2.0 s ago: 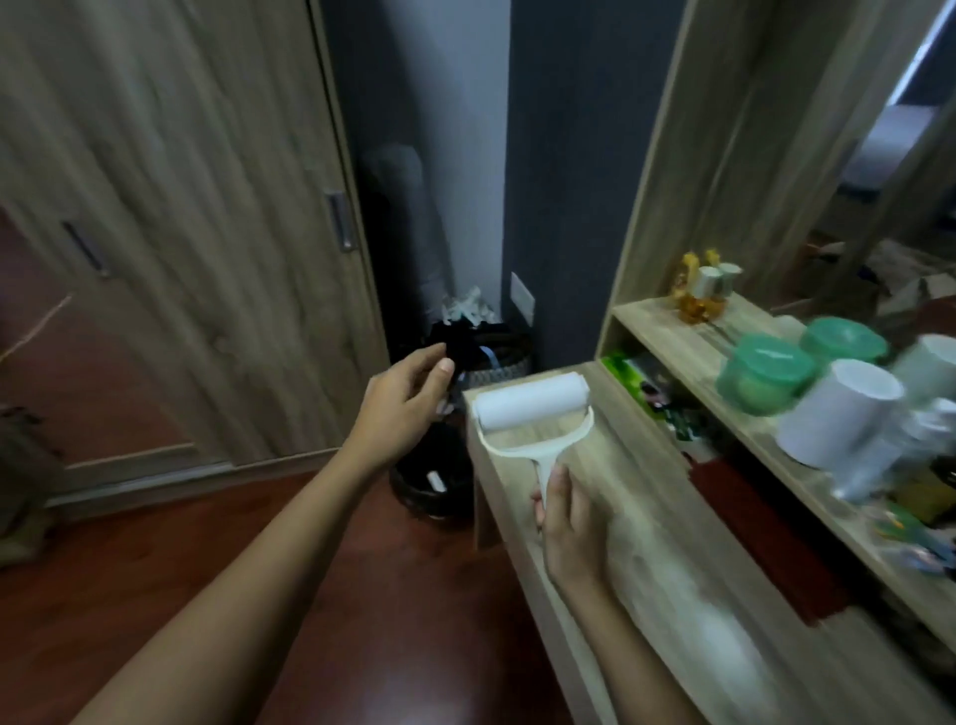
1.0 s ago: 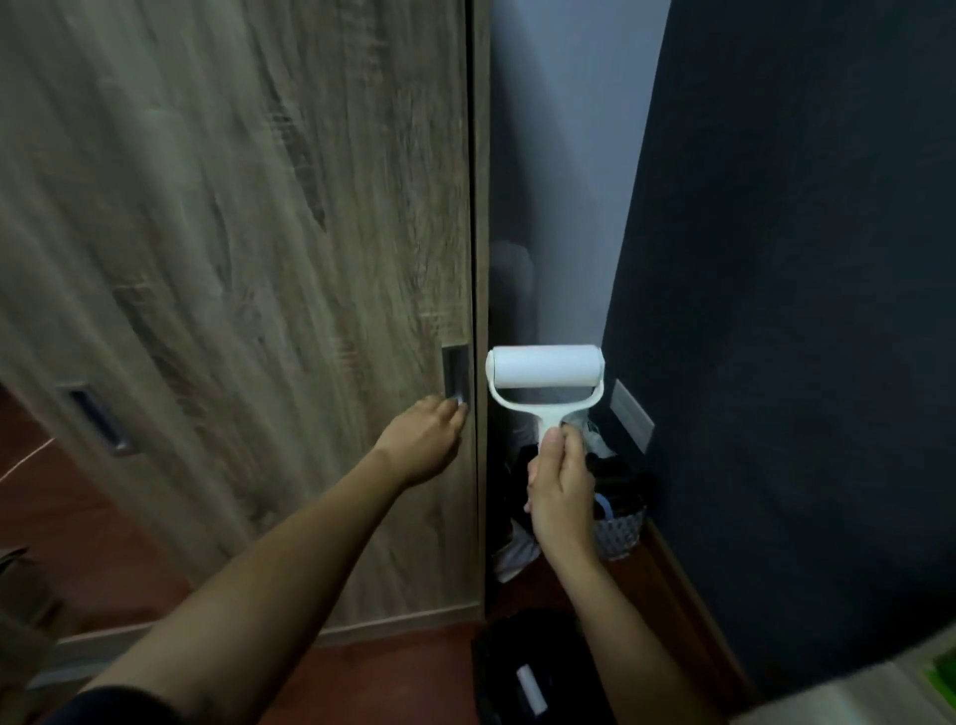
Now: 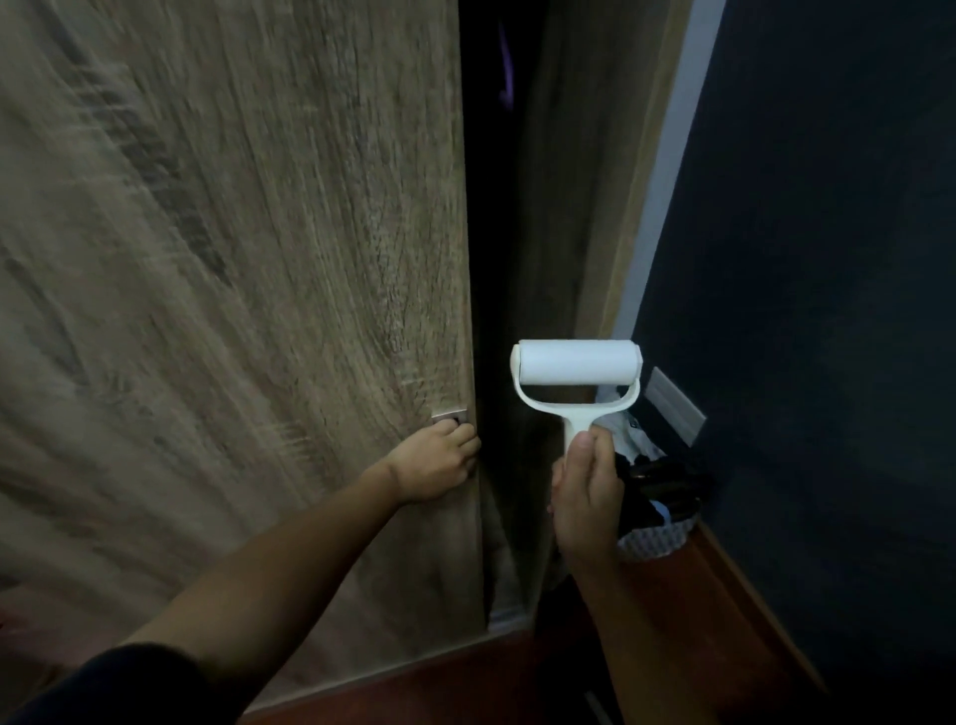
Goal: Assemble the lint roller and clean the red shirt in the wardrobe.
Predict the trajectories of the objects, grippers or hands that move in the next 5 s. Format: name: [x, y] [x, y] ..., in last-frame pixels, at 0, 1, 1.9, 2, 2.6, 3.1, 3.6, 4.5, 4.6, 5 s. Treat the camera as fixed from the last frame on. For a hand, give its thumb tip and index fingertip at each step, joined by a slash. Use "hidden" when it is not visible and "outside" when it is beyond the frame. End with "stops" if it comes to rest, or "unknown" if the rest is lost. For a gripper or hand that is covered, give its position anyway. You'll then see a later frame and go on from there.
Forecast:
white lint roller: [577, 366] [259, 326] [256, 280] [256, 275] [146, 335] [201, 416] [206, 461] [242, 228] [244, 276] [244, 287]
wooden sliding wardrobe door: [254, 359] outside outside stops
red polo shirt with white trim: hidden [120, 306] [121, 291] [86, 291] outside outside outside outside outside outside
left hand: [452, 464]/[429, 468] [97, 555]/[66, 574] [65, 320]/[60, 337] outside outside outside outside outside outside outside
right hand: [574, 433]/[551, 448] [283, 392]/[279, 416] [282, 344]/[271, 374] [271, 341]/[261, 364] [177, 354]/[187, 360] [225, 444]/[236, 439] [229, 471]/[238, 463] [256, 270]/[263, 275] [257, 336]/[264, 339] [255, 310]/[255, 326]

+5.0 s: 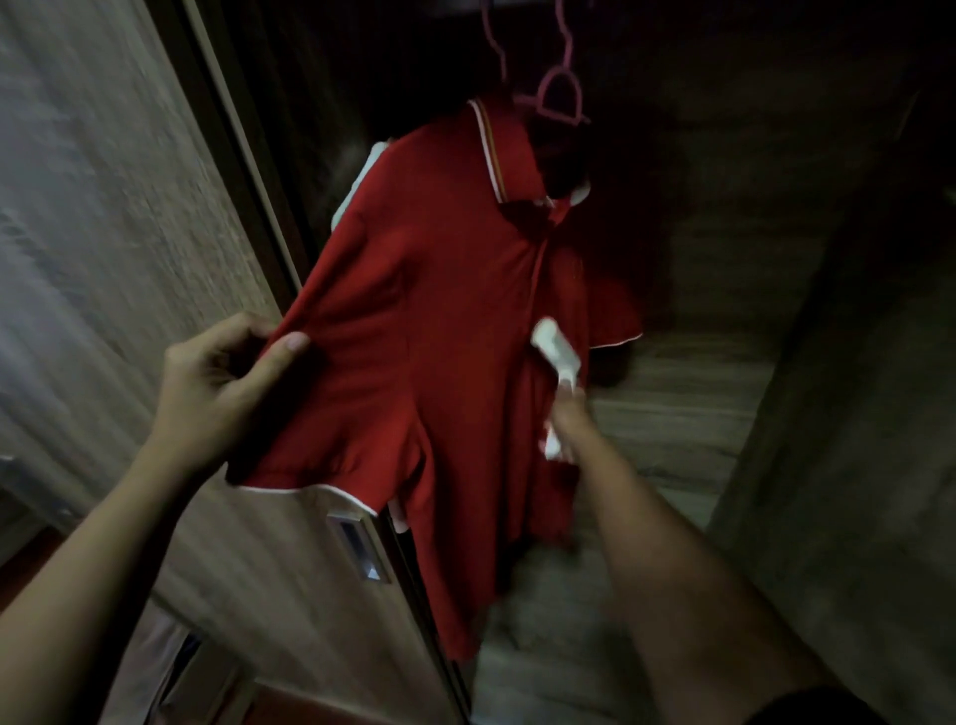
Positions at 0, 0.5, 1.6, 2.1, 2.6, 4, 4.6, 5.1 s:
white lint roller: [554, 348] [520, 352] [490, 445] [472, 434] [477, 496] [490, 514] [665, 420] [946, 607]
red polo shirt with white trim: [466, 336] [451, 331] [461, 328] [454, 322] [456, 323] [464, 325] [560, 360] [579, 296]
left hand: [300, 334]/[294, 346] [301, 333]/[295, 344] [294, 329]/[291, 340] [294, 331]/[289, 338] [290, 327]/[291, 336] [306, 340]/[298, 355] [540, 433]/[524, 438] [684, 621]/[659, 589]
right hand: [562, 375]/[549, 386] [540, 360]/[518, 384] [513, 460]/[497, 487] [488, 473]/[478, 488] [498, 519]/[497, 510] [521, 506]/[524, 503] [698, 470]/[695, 476] outside

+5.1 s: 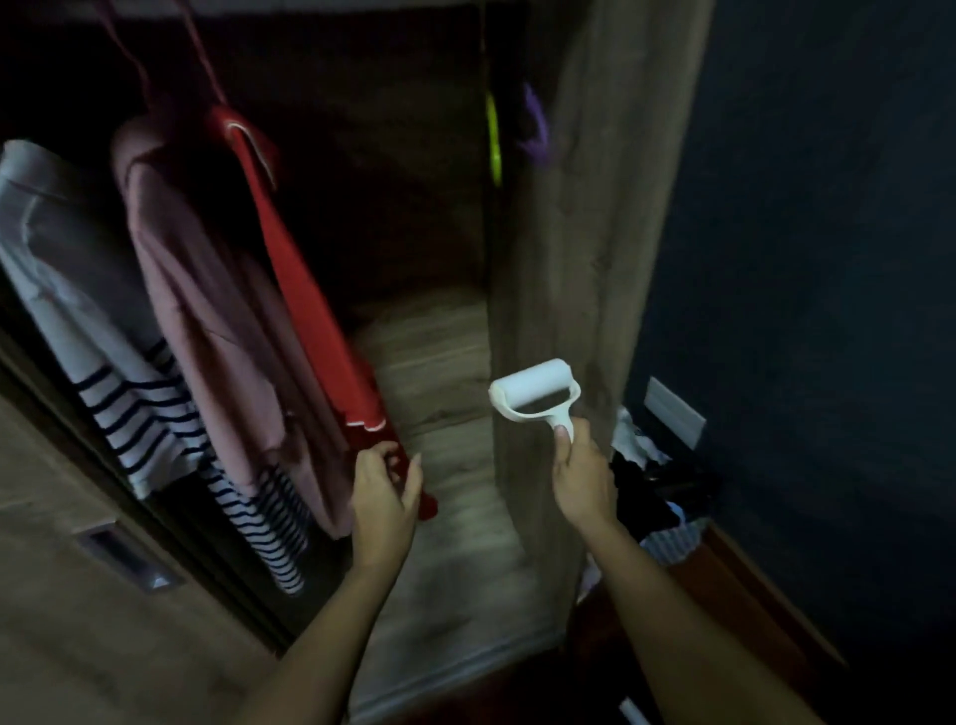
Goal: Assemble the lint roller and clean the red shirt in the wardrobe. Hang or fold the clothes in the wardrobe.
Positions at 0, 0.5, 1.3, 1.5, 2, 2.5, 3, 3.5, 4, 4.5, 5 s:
white lint roller: [533, 387] outside outside outside hidden hidden hidden hidden hidden hidden hidden
left hand: [412, 462]/[392, 450] [872, 633]/[856, 605] outside outside outside [485, 130]/[453, 58] outside outside outside unknown
right hand: [562, 425]/[562, 427] outside outside outside outside [602, 25]/[604, 4] outside outside outside unknown

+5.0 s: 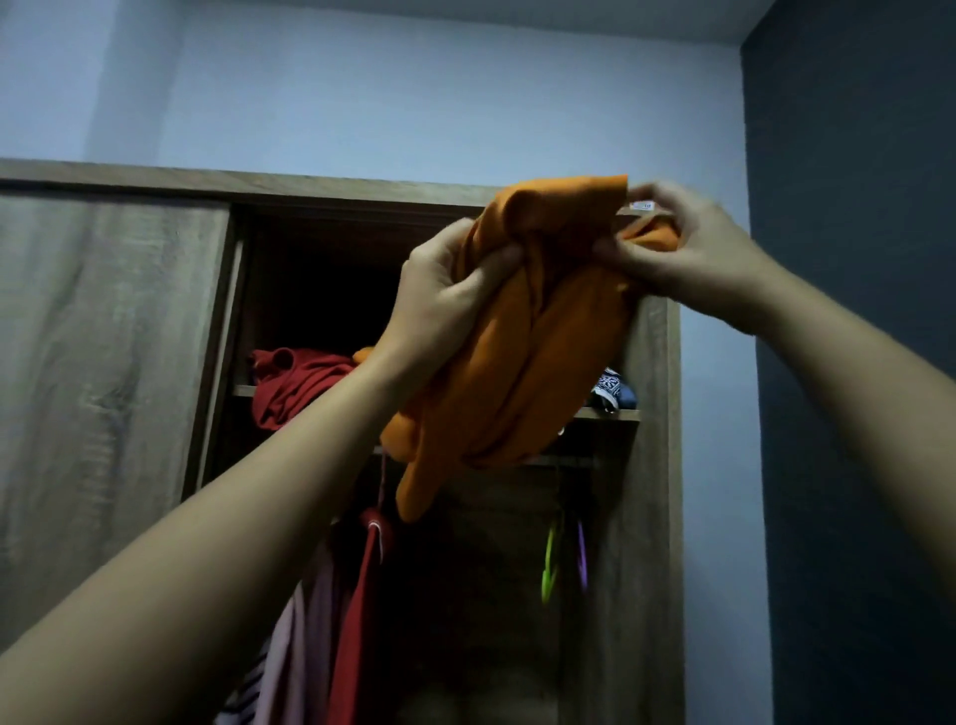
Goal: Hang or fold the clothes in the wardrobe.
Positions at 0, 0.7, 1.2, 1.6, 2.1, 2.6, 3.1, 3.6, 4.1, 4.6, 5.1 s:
orange T-shirt: [523, 336] [516, 565] outside outside outside outside outside outside outside outside outside
lime green hanger: [550, 556] [550, 556] [550, 556] [550, 556] [550, 556] [532, 497] [482, 497] [389, 581] [390, 614] [423, 599] [470, 546]
left hand: [516, 254]/[508, 258] [439, 361]/[437, 381] [436, 491]/[430, 509] [407, 566]/[403, 592] [542, 522]/[526, 526] [535, 522]/[532, 523] [474, 516]/[472, 515] [280, 653]/[302, 653] [272, 660]/[291, 662] [328, 631]/[345, 635] outside
right hand: [591, 250]/[600, 221] [584, 435]/[590, 426] [599, 558]/[618, 599] [624, 639]/[600, 640] [603, 616]/[553, 587] [610, 587]/[567, 560] [588, 593]/[547, 564] [579, 578]/[551, 545] [557, 570]/[522, 533] [471, 553]/[501, 552] [529, 511]/[565, 520]

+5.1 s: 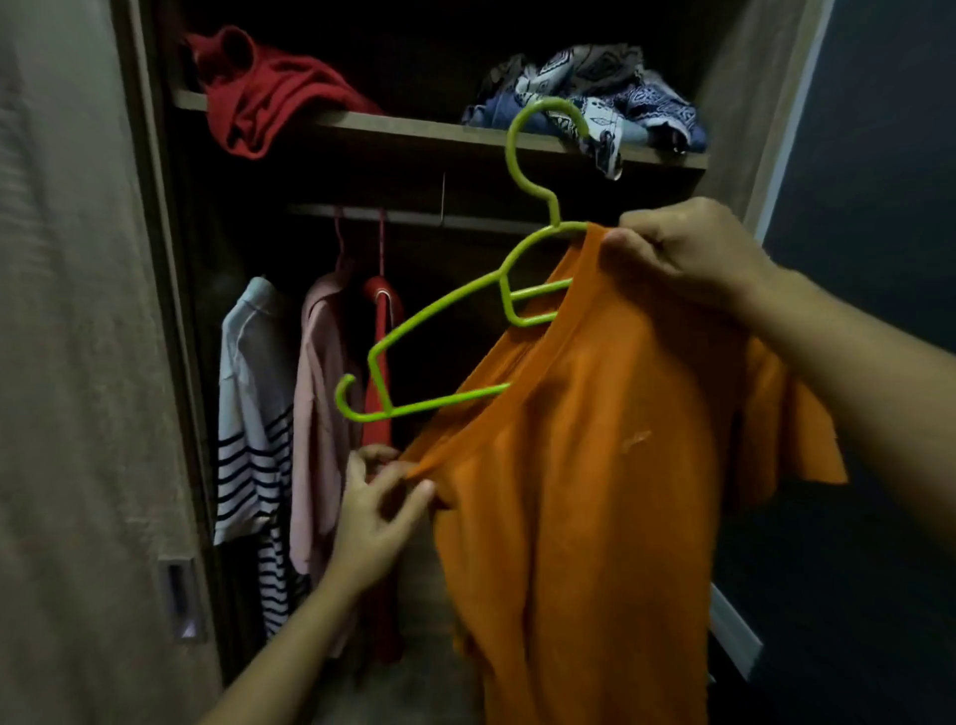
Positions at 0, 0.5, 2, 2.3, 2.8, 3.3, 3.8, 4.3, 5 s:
red polo shirt with white trim: [379, 426] [379, 426] [379, 426] [389, 426] [385, 410] [381, 405] [376, 389] stops
orange T-shirt: [597, 493] [552, 538] [470, 521] [490, 462] [487, 399] [454, 400] [466, 372] stops
lime green hanger: [538, 284] [572, 348] [525, 314] [500, 271] [470, 247] [462, 255] [463, 260] stops
red polo shirt with rainbow collar trim: [266, 90] [266, 90] [266, 90] [266, 90] [266, 90] [266, 90] [266, 90] [278, 90] [485, 39]
left hand: [424, 477]/[419, 475] [434, 393]/[435, 354] [480, 334]/[446, 382] [426, 281]/[401, 287] [397, 310]/[386, 301] [396, 314]/[389, 300] [320, 114]/[304, 65] [268, 86]/[216, 32] outside
right hand: [614, 242]/[638, 263] [634, 315]/[652, 345] [495, 301]/[486, 315] [462, 301]/[474, 297] [462, 279]/[457, 274] [457, 287]/[452, 284] [416, 156]/[422, 156] [292, 86]/[295, 82] outside

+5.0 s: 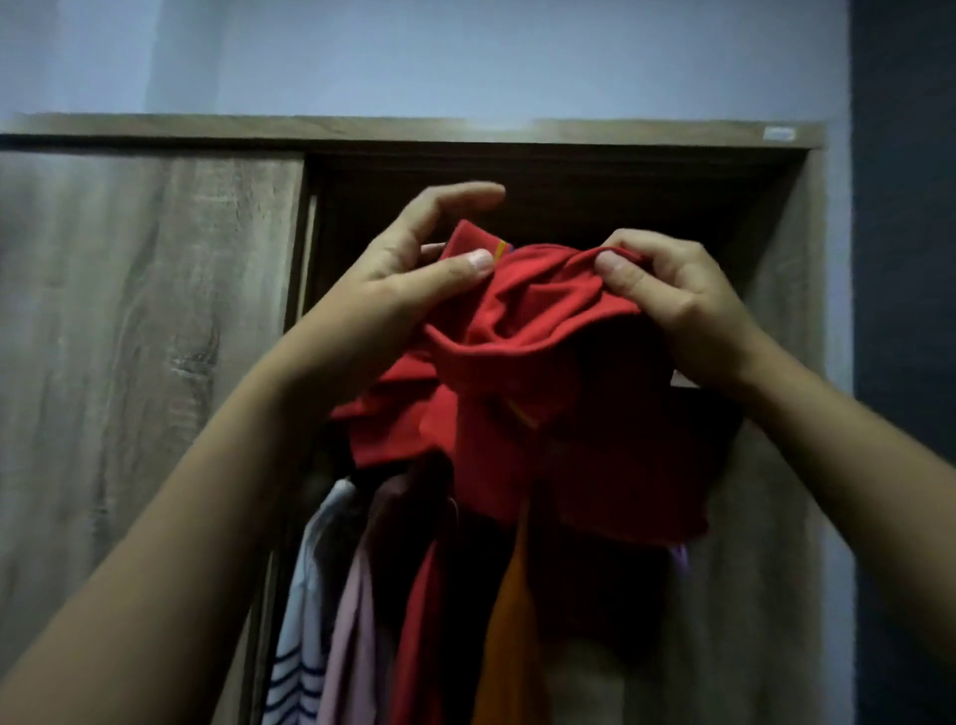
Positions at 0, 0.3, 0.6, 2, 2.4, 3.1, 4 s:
red polo shirt with rainbow collar trim: [538, 381] [633, 722] outside outside outside outside outside
purple hanger: [680, 555] [680, 555] [680, 555] [706, 534] [691, 531] [529, 592] [634, 623]
left hand: [495, 256]/[517, 225] [542, 341]/[532, 387] [608, 531]/[569, 597] [702, 509]/[698, 527] [689, 510]/[697, 534] [427, 648]/[440, 642] [532, 652]/[529, 624]
right hand: [592, 260]/[588, 295] [664, 429]/[658, 472] [764, 669]/[735, 629] [804, 587]/[768, 595] [812, 607]/[748, 578] [742, 638]/[711, 592] [667, 597]/[692, 594]

